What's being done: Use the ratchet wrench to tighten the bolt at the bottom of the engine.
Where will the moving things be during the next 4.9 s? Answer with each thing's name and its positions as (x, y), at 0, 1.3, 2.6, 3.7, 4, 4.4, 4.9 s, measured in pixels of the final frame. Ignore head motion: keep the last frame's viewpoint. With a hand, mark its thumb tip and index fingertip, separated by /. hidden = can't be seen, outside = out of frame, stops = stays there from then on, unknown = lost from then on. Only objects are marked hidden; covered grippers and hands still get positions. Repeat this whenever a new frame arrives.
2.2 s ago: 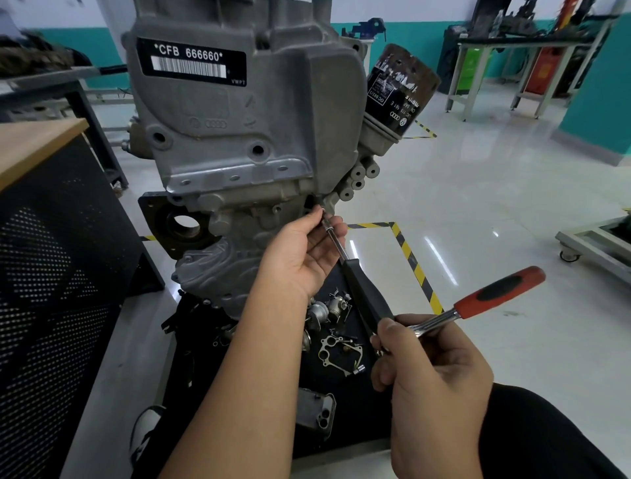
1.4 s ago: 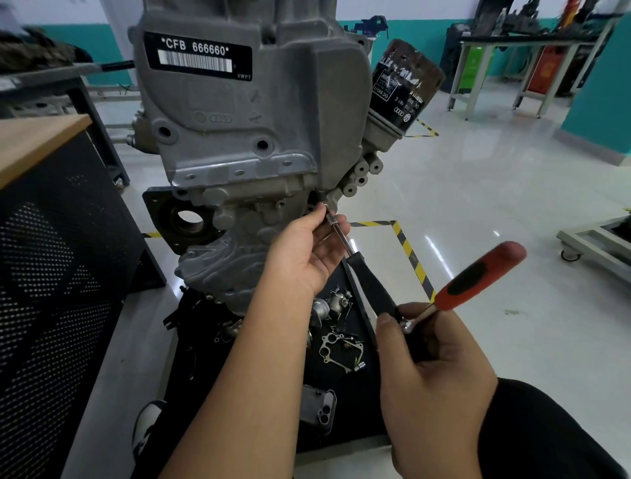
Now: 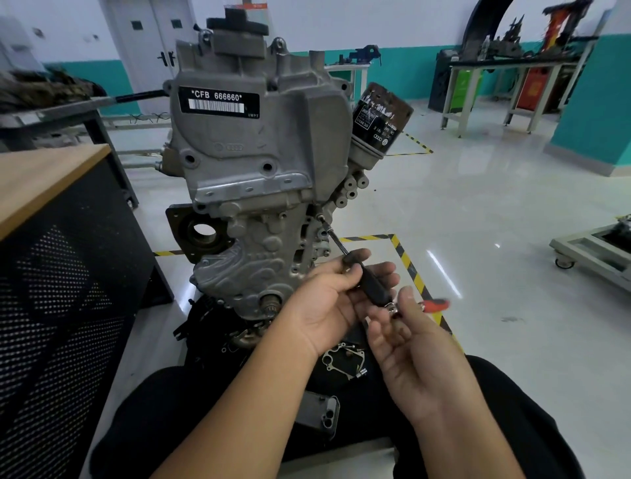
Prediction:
red-handled ratchet wrench with black socket extension: (391, 308) (406, 300) (384, 310) (375, 318) (395, 312) (386, 313) (369, 319)
left hand: (360, 267)/(371, 258) (375, 270)/(376, 276) (356, 279)/(364, 280) (363, 273)/(366, 277) (354, 277)/(364, 278) (361, 278)/(363, 275) (361, 274)/(361, 271)
right hand: (398, 285)/(382, 296) (382, 287)/(379, 299) (355, 311)/(370, 311) (349, 315)/(363, 314) (372, 301)/(370, 314) (365, 306)/(376, 312) (371, 298)/(354, 302)

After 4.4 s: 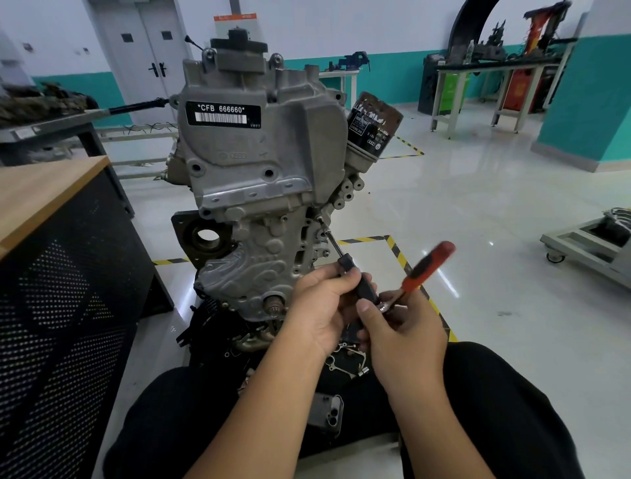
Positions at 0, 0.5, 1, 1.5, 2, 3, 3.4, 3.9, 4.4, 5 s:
red-handled ratchet wrench with black socket extension: (385, 306) (369, 312) (384, 312) (387, 308) (375, 310) (379, 304) (380, 308) (372, 314) (391, 305) (382, 306)
left hand: (360, 274)/(362, 272) (360, 270)/(360, 267) (359, 273)/(357, 267) (358, 264)/(361, 267) (357, 269)/(359, 263) (363, 268)/(361, 261) (364, 273)/(369, 275) (365, 276)/(370, 282) (366, 275)/(371, 277) (360, 275)/(367, 272)
right hand: (365, 300)/(376, 304) (370, 292)/(354, 296) (358, 305)/(366, 305) (364, 292)/(362, 293) (378, 286)/(360, 292) (383, 283)/(369, 291) (387, 285)/(368, 295) (372, 294)/(364, 297) (371, 298)/(378, 301) (385, 287)/(376, 297)

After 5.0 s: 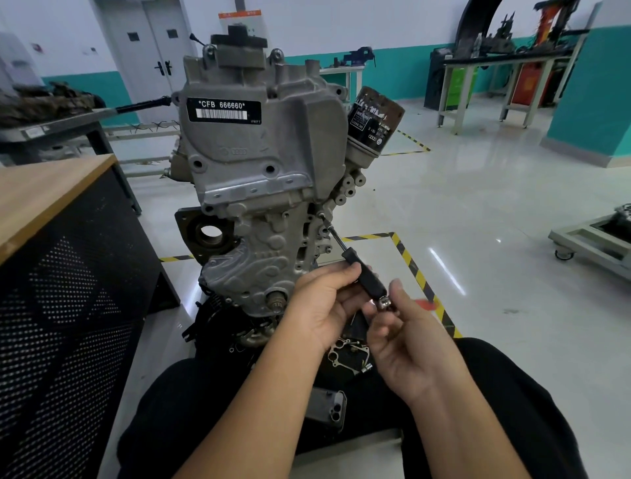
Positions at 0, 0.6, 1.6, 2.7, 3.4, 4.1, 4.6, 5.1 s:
red-handled ratchet wrench with black socket extension: (383, 301) (385, 300) (373, 303) (396, 299) (389, 300) (372, 305) (388, 299) (391, 301)
right hand: (385, 282)/(376, 292) (368, 299)/(380, 305) (367, 289)/(358, 285) (371, 291)/(366, 305) (367, 291)/(369, 308) (365, 289)/(355, 292) (366, 294)/(371, 302) (365, 291)/(357, 298)

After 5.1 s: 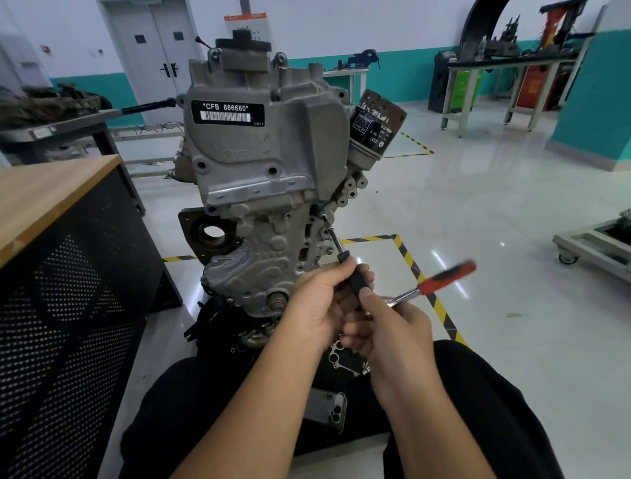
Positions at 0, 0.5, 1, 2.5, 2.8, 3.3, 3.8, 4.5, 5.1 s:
red-handled ratchet wrench with black socket extension: (391, 302) (377, 299) (372, 306) (386, 299) (391, 297) (399, 301) (383, 304) (379, 304) (370, 308)
right hand: (366, 292)/(357, 299) (373, 287)/(364, 286) (363, 289)/(354, 298) (360, 294)/(375, 290) (370, 287)/(372, 293) (367, 286)/(359, 294) (359, 300)/(369, 299) (376, 284)/(367, 294) (369, 289)/(353, 296)

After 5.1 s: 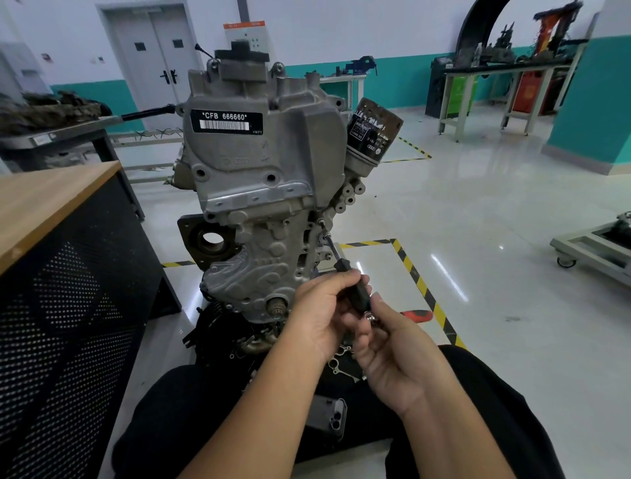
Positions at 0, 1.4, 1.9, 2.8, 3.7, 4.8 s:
red-handled ratchet wrench with black socket extension: (368, 314) (394, 299) (394, 294) (393, 298) (400, 304) (373, 300)
left hand: (364, 275)/(367, 281) (363, 269)/(367, 271) (358, 260)/(367, 266) (356, 259)/(362, 264) (363, 265)/(368, 270) (355, 259)/(365, 267)
right hand: (367, 295)/(351, 302) (378, 291)/(386, 298) (373, 286)/(378, 297) (372, 287)/(371, 301) (379, 290)/(381, 303) (355, 300)/(369, 291)

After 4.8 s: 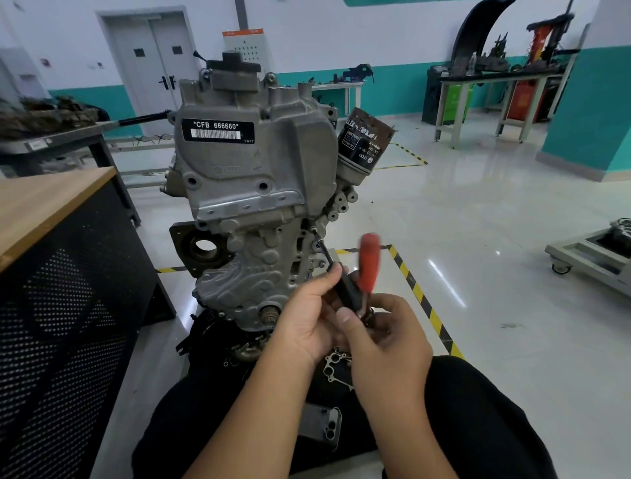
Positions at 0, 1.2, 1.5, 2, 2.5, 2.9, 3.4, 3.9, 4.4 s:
red-handled ratchet wrench with black socket extension: (364, 309) (370, 319) (357, 329) (377, 314) (359, 324) (362, 323) (359, 325) (366, 320) (376, 318)
left hand: (347, 268)/(357, 276) (354, 280)/(361, 288) (348, 287)/(355, 288) (351, 288)/(361, 291) (354, 287)/(359, 290) (352, 285)/(360, 285) (347, 285)/(356, 286) (343, 283)/(354, 286) (345, 279)/(358, 287)
right hand: (346, 310)/(360, 300) (346, 312)/(362, 320) (354, 303)/(339, 308) (356, 308)/(363, 314) (355, 302)/(343, 306) (359, 300)/(345, 299) (358, 303)/(339, 309) (340, 316)/(344, 331) (352, 305)/(343, 324)

